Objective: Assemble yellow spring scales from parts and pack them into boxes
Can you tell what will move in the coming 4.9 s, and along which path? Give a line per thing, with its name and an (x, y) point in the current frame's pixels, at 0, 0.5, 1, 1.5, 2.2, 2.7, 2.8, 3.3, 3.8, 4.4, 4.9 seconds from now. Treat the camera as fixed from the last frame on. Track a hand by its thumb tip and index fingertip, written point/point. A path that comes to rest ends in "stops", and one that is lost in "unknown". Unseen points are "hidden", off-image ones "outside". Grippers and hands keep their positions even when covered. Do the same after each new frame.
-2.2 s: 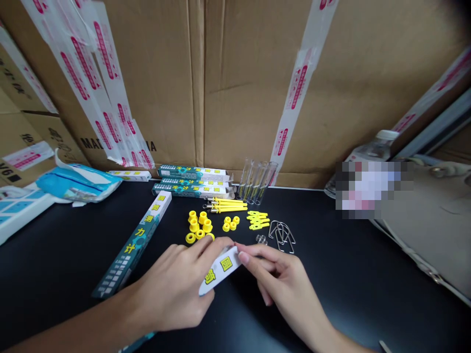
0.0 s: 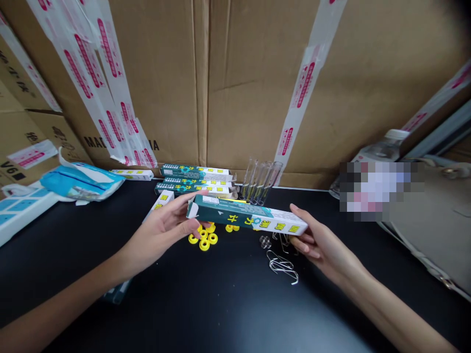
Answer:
long teal and white box: (249, 216) (254, 224) (255, 225) (254, 227) (252, 220) (253, 217) (253, 217) (253, 217) (254, 218) (256, 221) (255, 222)
left hand: (206, 215)/(210, 191) (197, 211)/(212, 208) (204, 217)/(210, 211) (202, 228)/(209, 215) (194, 219)/(193, 216) (195, 215)/(191, 216) (195, 215)/(190, 217) (193, 214)/(188, 217) (197, 216)/(183, 214) (201, 224)/(201, 209) (201, 228)/(202, 204)
right hand: (289, 206)/(294, 230) (287, 213)/(284, 220) (287, 215)/(286, 225) (285, 216)/(282, 224) (286, 215)/(283, 222) (289, 211)/(285, 218) (289, 211)/(285, 218) (289, 211)/(287, 218) (288, 210)/(286, 214) (289, 212)/(286, 216) (286, 213)/(283, 218)

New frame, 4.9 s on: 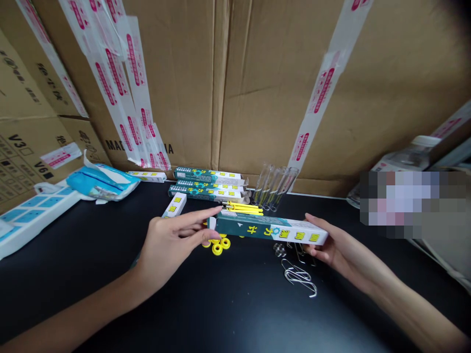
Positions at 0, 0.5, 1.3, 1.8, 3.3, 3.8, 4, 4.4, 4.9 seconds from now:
long teal and white box: (270, 228) (269, 227) (262, 232) (262, 226) (264, 227) (261, 231) (260, 233) stops
left hand: (217, 231)/(218, 207) (210, 214)/(213, 201) (213, 212)/(216, 203) (210, 209)/(215, 197) (212, 228)/(215, 200) (210, 236)/(220, 200) (223, 243)/(221, 203) (215, 244)/(216, 203) (214, 241)/(208, 221)
right hand: (302, 221)/(298, 225) (302, 222)/(298, 225) (293, 226)/(291, 235) (300, 219)/(300, 242) (299, 218)/(300, 234) (297, 221)/(298, 240) (296, 222)/(296, 241) (294, 224)/(293, 245) (294, 224)/(294, 246)

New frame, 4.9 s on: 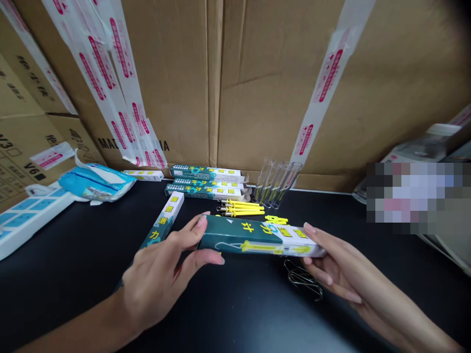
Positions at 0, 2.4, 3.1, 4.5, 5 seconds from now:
long teal and white box: (261, 237) hidden (136, 239) hidden (142, 241)

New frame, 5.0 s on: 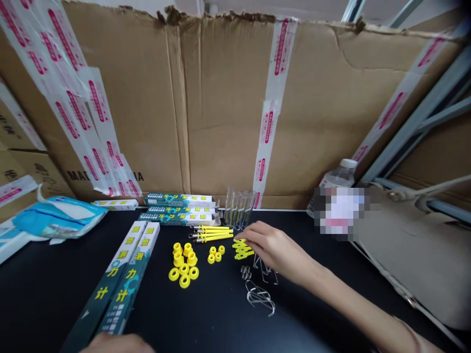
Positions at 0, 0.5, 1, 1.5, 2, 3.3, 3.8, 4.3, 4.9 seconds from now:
yellow rod with spring: (214, 237) (214, 237) (210, 236) (165, 283) (172, 275) (188, 279) (187, 278) (186, 288) (188, 286)
yellow ring cap: (194, 273) (194, 273) (194, 273) (194, 273) (199, 279) (205, 304) (207, 296) (210, 300) (205, 307)
right hand: (249, 242)/(238, 243) (226, 239)/(227, 237) (231, 237)/(229, 241) (211, 291)/(203, 281) (204, 286)/(201, 282) (194, 318)/(211, 310) (199, 303)/(211, 302) (198, 309)/(211, 300) (186, 323)/(194, 308)

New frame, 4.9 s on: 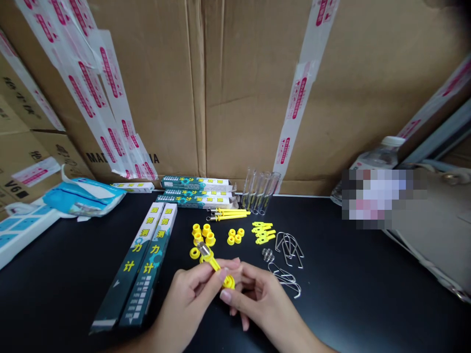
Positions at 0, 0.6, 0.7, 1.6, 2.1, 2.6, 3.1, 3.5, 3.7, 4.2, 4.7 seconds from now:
yellow rod with spring: (213, 263) (210, 261) (211, 264) (212, 258) (206, 255) (210, 260) (213, 266) (217, 272) (218, 273) (222, 274) (221, 280)
yellow ring cap: (228, 283) (224, 281) (224, 284) (225, 276) (213, 262) (215, 269) (220, 281) (218, 276) (218, 276) (222, 277) (221, 271)
metal wire hook: hidden hidden hidden hidden hidden (286, 281) (283, 287) (283, 287) (282, 284) (235, 314) (235, 296)
left hand: (229, 269)/(240, 268) (224, 264)/(235, 262) (225, 267)/(236, 267) (228, 264)/(237, 260) (227, 262)/(227, 256) (236, 276)/(228, 252) (238, 288)/(233, 265) (237, 279)/(238, 275) (237, 276)/(240, 275) (237, 282)/(235, 255) (233, 272)/(240, 264)
right hand: (214, 297)/(217, 284) (224, 279)/(216, 281) (221, 283)/(215, 292) (223, 282)/(224, 273) (243, 255)/(235, 272) (279, 271)/(281, 269) (282, 284)/(286, 286) (285, 282)/(291, 287) (282, 286)/(287, 290) (223, 321)/(237, 306) (230, 287)/(238, 286)

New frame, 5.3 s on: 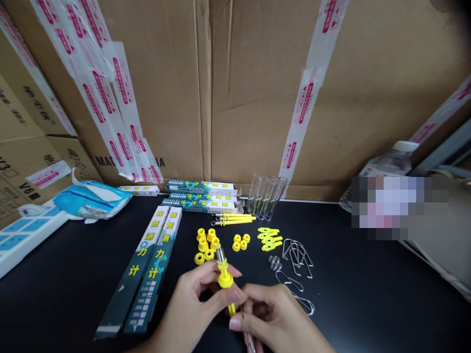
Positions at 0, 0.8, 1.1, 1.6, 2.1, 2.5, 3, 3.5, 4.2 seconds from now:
yellow rod with spring: (226, 280) (226, 285) (232, 278) (231, 277) (229, 272) (219, 262) stops
yellow ring cap: (226, 280) (224, 274) (230, 267) (229, 265) (226, 259) (212, 249) (209, 248) stops
metal wire hook: (249, 333) (245, 337) (253, 338) (253, 339) (252, 321) (257, 302) (243, 282) (244, 287) (244, 279)
left hand: (243, 287)/(238, 277) (236, 277)/(231, 304) (247, 294)/(242, 289) (241, 284)/(240, 294) (240, 282)/(240, 277) (234, 267)/(231, 276) (234, 264)/(228, 271) (232, 264)/(223, 271) (231, 262)/(221, 272)
right hand: (219, 324)/(240, 326) outside/(240, 343) (224, 322)/(242, 323) (223, 322)/(238, 321) (229, 301)/(235, 312) (238, 280)/(246, 293) (246, 280)/(246, 286) (243, 279)/(251, 291) (240, 281)/(233, 274)

